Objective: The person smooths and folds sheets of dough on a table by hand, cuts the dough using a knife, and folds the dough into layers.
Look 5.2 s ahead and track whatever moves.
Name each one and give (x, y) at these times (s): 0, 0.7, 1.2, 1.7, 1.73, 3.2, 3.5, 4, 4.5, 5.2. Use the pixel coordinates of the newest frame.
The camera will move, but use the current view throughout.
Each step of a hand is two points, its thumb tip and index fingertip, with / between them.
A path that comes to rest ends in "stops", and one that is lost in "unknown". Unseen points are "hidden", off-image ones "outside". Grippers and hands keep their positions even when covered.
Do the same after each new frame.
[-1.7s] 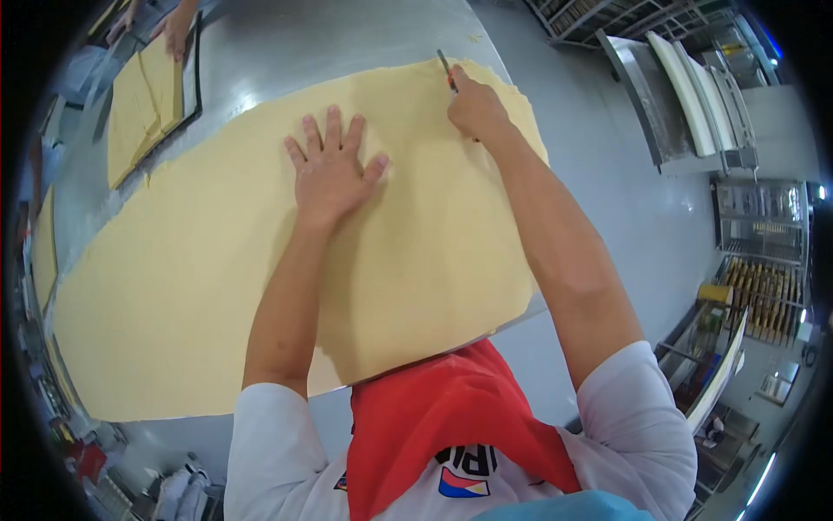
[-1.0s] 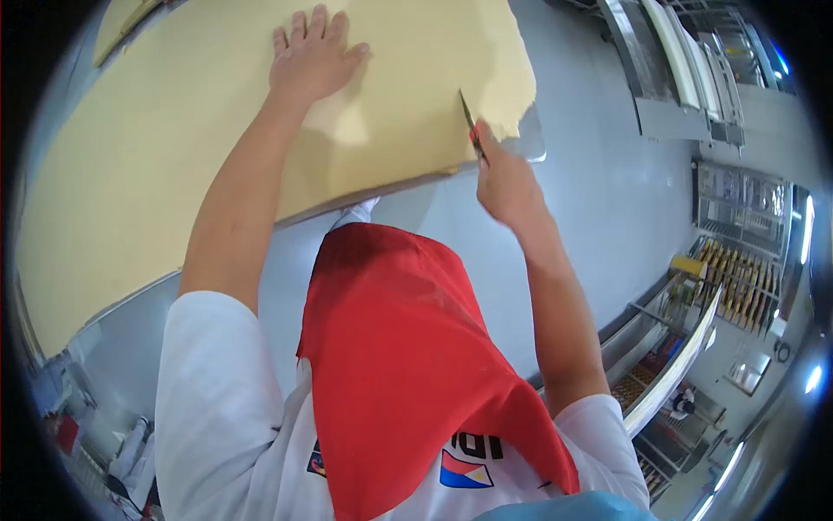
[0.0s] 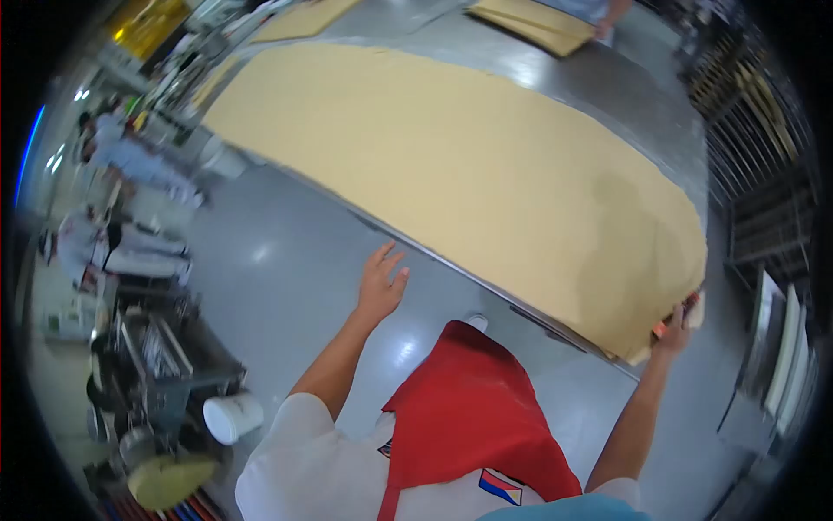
orange and black utility knife: (673, 319) (679, 318) (776, 213) outside outside (245, 100) (226, 88) stops
large dough sheet: (469, 176) (469, 176) (469, 176) (469, 176) (469, 176) (469, 176) (469, 176) (469, 176) (251, 108) (243, 84)
strip of dough trimming: (682, 297) (686, 289) (729, 222) (519, 21) (490, 15) (198, 79) stops
left hand: (406, 274)/(402, 256) (351, 412)/(344, 412) (335, 409)/(334, 410) (284, 306)/(285, 309) (274, 289)/(277, 292) (200, 235)/(204, 242) (194, 165)/(201, 168) (200, 131)/(206, 133) (210, 127)/(212, 129) (201, 105)/(210, 105)
right hand: (679, 304)/(677, 301) (683, 313)/(674, 311) (776, 213)/(771, 206) outside outside (196, 100)/(198, 104) (211, 94)/(215, 90) (271, 59)/(285, 46) (293, 52)/(305, 50) (290, 29)/(300, 23)

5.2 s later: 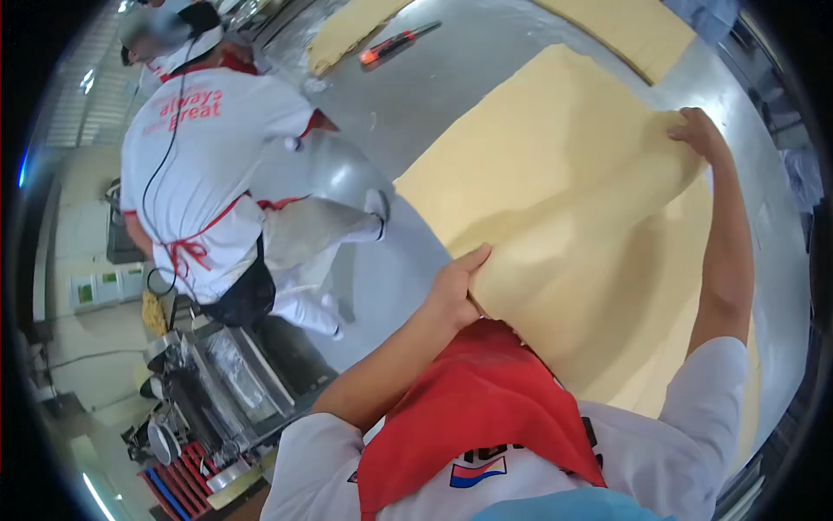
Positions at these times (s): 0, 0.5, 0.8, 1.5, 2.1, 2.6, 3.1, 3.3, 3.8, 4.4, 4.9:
large dough sheet: (592, 241) (595, 255) (585, 251) (583, 222) (596, 199) (616, 200) (599, 224) (600, 246) (591, 246) (603, 243) (606, 246)
left hand: (481, 254)/(496, 247) (493, 273)/(512, 275) (486, 264)/(508, 268) (504, 199)/(516, 207) (481, 174)/(492, 177) (507, 227)/(512, 229) (535, 253)/(523, 244) (544, 256)/(550, 253) (599, 308)/(602, 300) (631, 342)/(629, 329) (605, 335)/(604, 324)
right hand: (679, 125)/(685, 111) (702, 166)/(706, 159) (682, 150)/(690, 147) (614, 94)/(615, 73) (487, 98)/(482, 77) (466, 142)/(462, 120) (634, 147)/(652, 151) (631, 144)/(647, 133) (689, 205)/(689, 199) (727, 222)/(724, 216) (735, 243)/(736, 237)

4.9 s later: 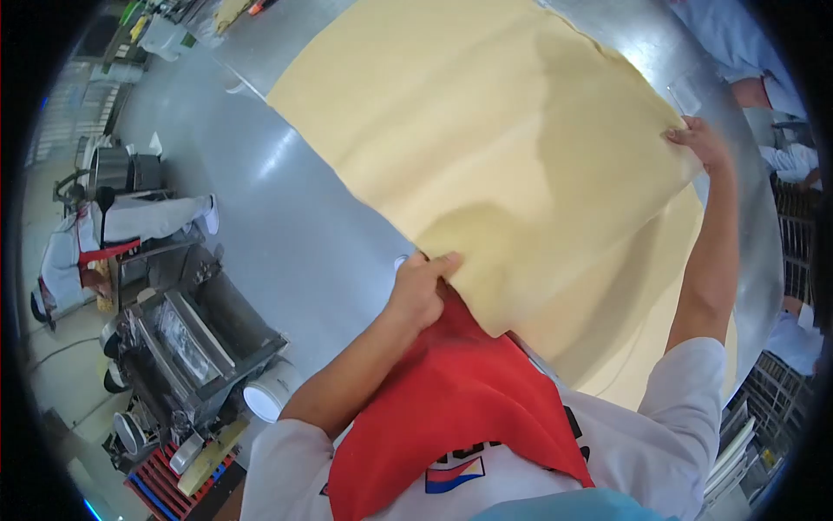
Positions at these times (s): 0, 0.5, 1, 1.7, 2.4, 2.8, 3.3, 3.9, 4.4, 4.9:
large dough sheet: (521, 176) (484, 170) (458, 140) (494, 143) (499, 159) (475, 186) (527, 232) (584, 283) (594, 325) (615, 368)
left hand: (451, 246)/(457, 235) (364, 222)/(377, 221) (341, 183)/(366, 183) (385, 170)/(392, 167) (416, 199)/(433, 204) (433, 244)/(446, 261) (463, 358)/(462, 344) (495, 374)/(484, 349) (518, 385)/(514, 368) (575, 438)/(571, 412)
right hand: (670, 128)/(672, 125) (522, 82)/(516, 49) (369, 199)/(357, 163) (506, 64)/(509, 39) (517, 103)/(511, 72) (462, 181)/(456, 140) (643, 244)/(676, 243) (668, 239)/(698, 232) (680, 253)/(690, 238) (727, 275)/(731, 257)

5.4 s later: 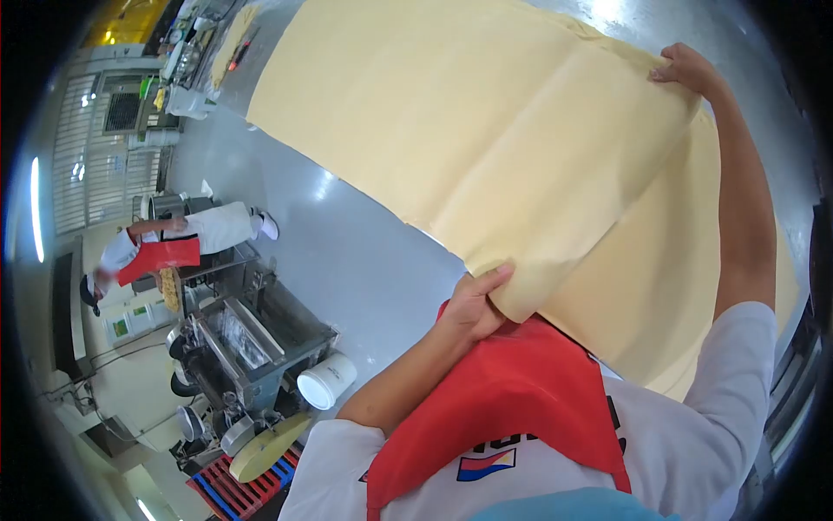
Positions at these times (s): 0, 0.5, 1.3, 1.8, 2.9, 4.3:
large dough sheet: (514, 156) (462, 127) (419, 119) (572, 168) (640, 235) (585, 180)
left hand: (496, 254)/(514, 251) (493, 240)/(501, 225) (486, 252)/(494, 234) (545, 291)/(525, 279) (638, 355)/(649, 345) (490, 187)/(460, 153)
right hand: (656, 75)/(660, 58) (521, 28)/(521, 2) (334, 176)/(328, 146) (722, 126)/(740, 117) (757, 157)/(759, 133) (585, 170)/(574, 131)

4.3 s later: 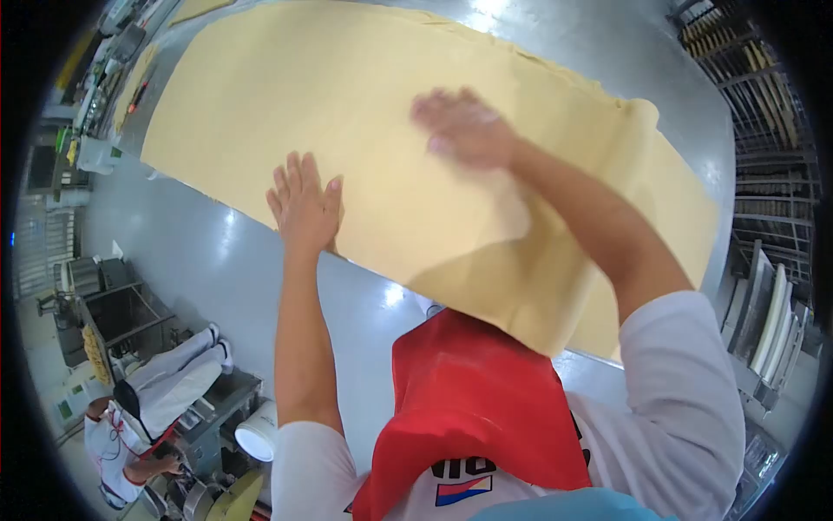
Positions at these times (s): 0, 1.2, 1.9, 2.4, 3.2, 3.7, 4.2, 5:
large dough sheet: (429, 156) (511, 241) (579, 255) (589, 267) (599, 269) (618, 289) (597, 281) (642, 284)
left hand: (339, 183)/(309, 158) (548, 361)/(534, 346) (624, 356)/(623, 347) (637, 352)/(627, 342) (633, 376)/(632, 357) (614, 369)/(620, 364) (552, 373)/(544, 364) (624, 353)/(618, 333)
right hand: (427, 146)/(412, 114) (669, 188)/(685, 171) (683, 176)/(683, 164) (695, 190)/(689, 171) (697, 199)/(696, 173) (634, 166)/(640, 133) (546, 354)/(530, 326) (709, 302)/(704, 296)

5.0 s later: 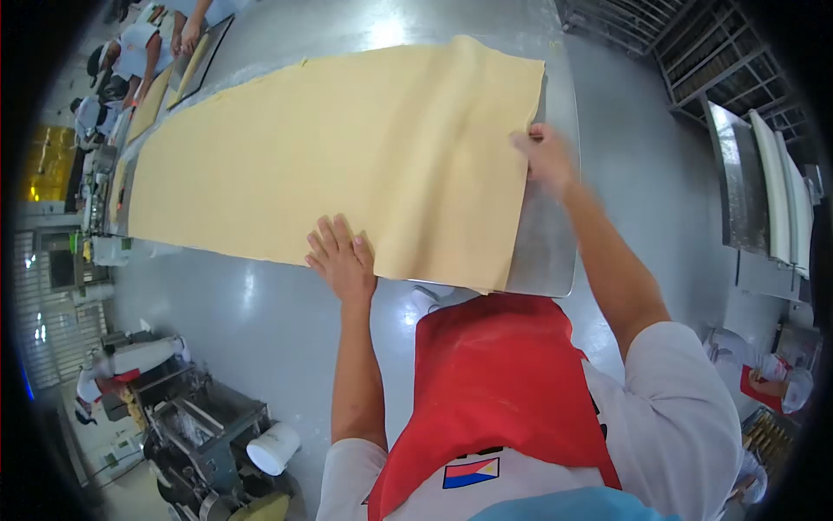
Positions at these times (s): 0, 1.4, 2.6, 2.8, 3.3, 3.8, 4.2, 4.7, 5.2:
large dough sheet: (345, 163) (407, 151) (334, 163) (327, 155) (313, 102) stops
left hand: (359, 237)/(337, 218) (479, 94)/(455, 68) (458, 181)/(422, 150) (456, 177)/(419, 148) (274, 270)/(253, 246) (172, 290)/(163, 283) (219, 367)/(219, 375) (199, 347)/(203, 354) (128, 295)/(126, 298)
right hand: (511, 134)/(516, 135) (540, 159)/(555, 145) (462, 65)/(451, 52) (455, 47)/(449, 33) (441, 70)/(472, 52) (328, 146)/(323, 125) (155, 206)/(153, 197) (135, 208)/(136, 195) (118, 207)/(116, 201)

